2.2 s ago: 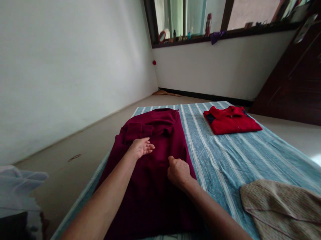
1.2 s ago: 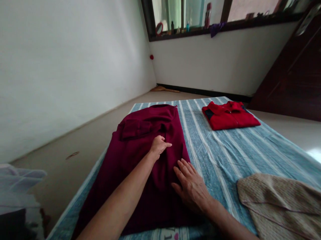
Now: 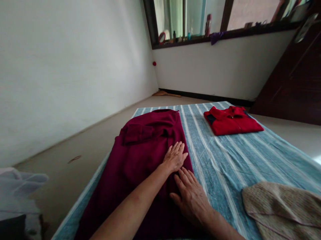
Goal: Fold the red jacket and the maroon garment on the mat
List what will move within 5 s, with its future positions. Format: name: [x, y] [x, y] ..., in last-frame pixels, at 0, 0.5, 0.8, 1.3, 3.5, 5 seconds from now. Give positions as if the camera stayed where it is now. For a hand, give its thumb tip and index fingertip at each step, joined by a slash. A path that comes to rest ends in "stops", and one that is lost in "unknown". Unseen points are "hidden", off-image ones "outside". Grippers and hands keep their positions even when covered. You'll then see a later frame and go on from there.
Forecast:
maroon garment: [145, 165] [145, 157] [146, 151] [148, 146] [152, 134] [150, 137]
left hand: [187, 154]/[185, 145] [183, 157]/[185, 148] [173, 147]/[175, 146] [167, 134]/[163, 130] unknown
right hand: [173, 195]/[174, 177] [172, 144]/[169, 140] [171, 142]/[169, 143] [167, 150]/[169, 142] [163, 150]/[167, 143] [164, 150]/[167, 143]

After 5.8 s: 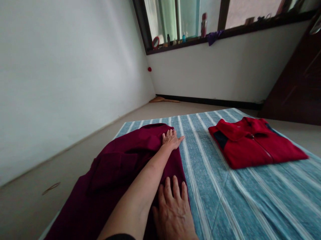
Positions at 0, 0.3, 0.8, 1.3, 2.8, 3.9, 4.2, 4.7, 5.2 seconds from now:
maroon garment: [135, 173] [135, 176] [130, 187] [124, 196] [122, 224] [118, 234] [118, 237] stops
left hand: [184, 136]/[175, 131] [184, 137]/[177, 132] [189, 158]/[180, 147] [185, 166]/[179, 153] [189, 185]/[178, 168] [197, 214]/[185, 183] [196, 213]/[184, 183] [198, 216]/[184, 183] unknown
right hand: [153, 206]/[159, 185] [154, 206]/[160, 186] [156, 208]/[158, 184] [165, 208]/[158, 197] outside outside outside outside outside

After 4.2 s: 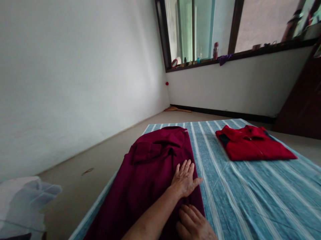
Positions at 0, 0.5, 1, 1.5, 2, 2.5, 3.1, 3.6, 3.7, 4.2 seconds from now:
right hand: [177, 236]/[177, 228] outside/[177, 227] outside/[176, 227] outside/[176, 227] outside/[177, 227] stops

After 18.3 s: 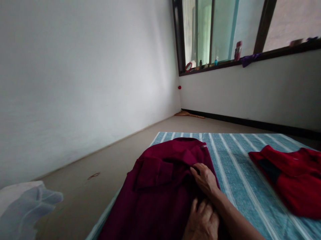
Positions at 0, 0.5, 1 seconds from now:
left hand: [225, 231]/[220, 209] [177, 179]/[176, 169] [169, 176]/[167, 167]

